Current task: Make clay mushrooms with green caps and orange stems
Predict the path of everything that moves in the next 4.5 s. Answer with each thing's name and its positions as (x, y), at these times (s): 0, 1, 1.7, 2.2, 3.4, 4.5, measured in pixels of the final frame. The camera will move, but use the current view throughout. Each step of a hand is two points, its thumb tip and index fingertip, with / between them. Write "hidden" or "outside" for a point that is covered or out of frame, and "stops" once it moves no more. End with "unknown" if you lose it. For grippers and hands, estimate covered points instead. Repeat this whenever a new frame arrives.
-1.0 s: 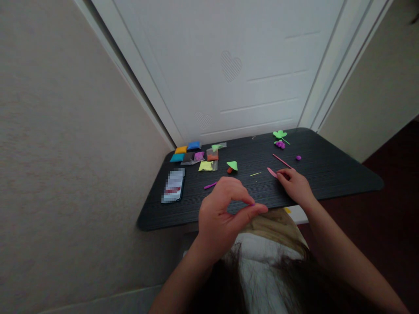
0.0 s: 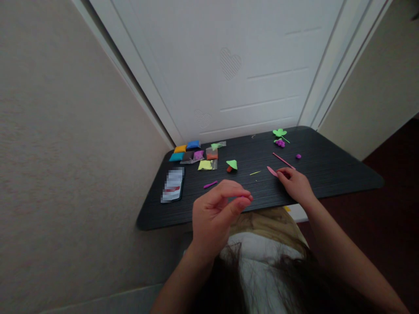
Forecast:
left hand: (247, 200)/(251, 196) (254, 203)/(246, 199) (259, 204)/(252, 202) (252, 202)/(251, 197) (246, 198)/(250, 202) (247, 200)/(248, 196)

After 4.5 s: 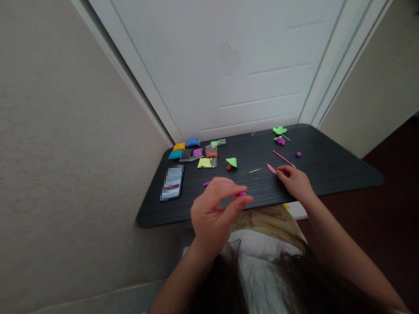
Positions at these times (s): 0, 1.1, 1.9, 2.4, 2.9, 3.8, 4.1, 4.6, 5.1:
small purple clay piece: (243, 194) hidden (243, 194) hidden hidden hidden (250, 197) (262, 207) (265, 211)
left hand: (247, 198)/(248, 193) (235, 190)/(247, 188) (248, 196)/(243, 194) (246, 196)/(250, 191) (228, 178)/(232, 173) (231, 182)/(228, 162) (256, 208)/(227, 162) (268, 215)/(226, 166) (275, 216)/(238, 163)

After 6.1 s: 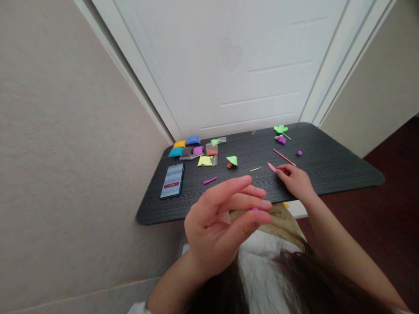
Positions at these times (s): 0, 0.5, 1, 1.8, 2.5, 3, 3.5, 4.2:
small purple clay piece: (255, 209) (248, 200) (243, 193) (253, 221) (242, 193) (248, 186) (263, 195) (263, 188)
left hand: (269, 220)/(251, 181) (234, 188)/(230, 161) (251, 198)/(231, 165) (274, 246)/(258, 221) (237, 184)/(248, 172) (249, 195)/(243, 165) (240, 190)/(240, 164) (239, 191)/(242, 169)
right hand: (279, 171)/(277, 170) (279, 171)/(277, 171) (278, 170)/(277, 171) (279, 170)/(277, 170) (281, 166)/(279, 164) (261, 202)/(247, 194) (260, 200)/(262, 196) (266, 196)/(257, 187)

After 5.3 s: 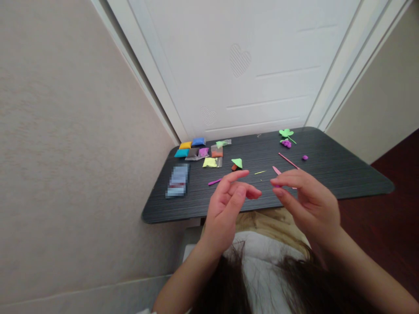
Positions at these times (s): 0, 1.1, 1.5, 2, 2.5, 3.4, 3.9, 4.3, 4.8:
small purple clay piece: hidden hidden hidden hidden (268, 193) (261, 193) (257, 190) (254, 187) (274, 188)
thin pink sculpting tool: (289, 161) (289, 161) (289, 161) (289, 161) (289, 161) (289, 161) (289, 161) (287, 162) (370, 113)
left hand: (242, 188)/(248, 173) (241, 186)/(249, 175) (241, 187)/(249, 176) (245, 188)/(253, 183) (254, 193)/(264, 192) (258, 194)/(263, 192) (253, 192)/(258, 193) (251, 188)/(256, 190) (271, 188)/(277, 192)
right hand: (278, 193)/(273, 188) (284, 197)/(281, 202) (274, 198)/(268, 192) (274, 197)/(270, 190) (271, 200)/(265, 191) (264, 202)/(256, 190) (275, 183)/(269, 170) (293, 164)/(292, 167) (332, 140)/(330, 131)

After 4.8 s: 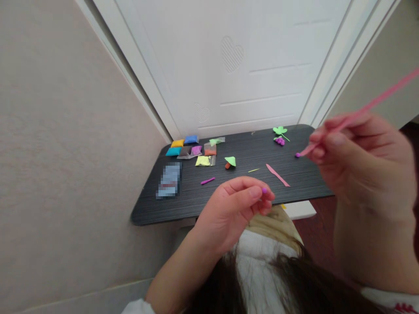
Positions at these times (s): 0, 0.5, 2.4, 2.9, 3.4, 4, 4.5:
small purple clay piece: (264, 190) (270, 214) (259, 198) (257, 197) (246, 179) (248, 181) (252, 185)
thin pink sculpting tool: (363, 110) (330, 201) hidden hidden (285, 171) stops
left hand: (261, 190)/(267, 194) (264, 212)/(267, 212) (253, 200)/(258, 199) (250, 198)/(258, 201) (242, 182)/(247, 181) (246, 183)/(249, 180) (251, 187)/(255, 182)
right hand: (323, 139)/(322, 129) (334, 200)/(344, 197) unknown

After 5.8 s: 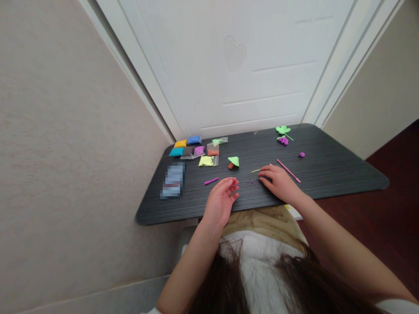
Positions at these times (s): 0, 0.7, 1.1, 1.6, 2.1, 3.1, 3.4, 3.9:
tiny green clay bit: (258, 180) (260, 175) (264, 174) (273, 171) (292, 165) hidden hidden hidden
left hand: (232, 181)/(235, 180) (231, 182)/(234, 180) (231, 182)/(235, 180) (231, 181)/(235, 180) (232, 181)/(235, 180) (231, 182)/(234, 180) (232, 182)/(236, 179) (217, 159)/(239, 152)
right hand: (261, 180)/(257, 177) (264, 176)/(261, 176) (272, 171)/(271, 167) (283, 180)/(287, 163) (292, 171)/(290, 160) (285, 176)/(293, 161) (292, 171)/(292, 160) (238, 196)/(233, 193)

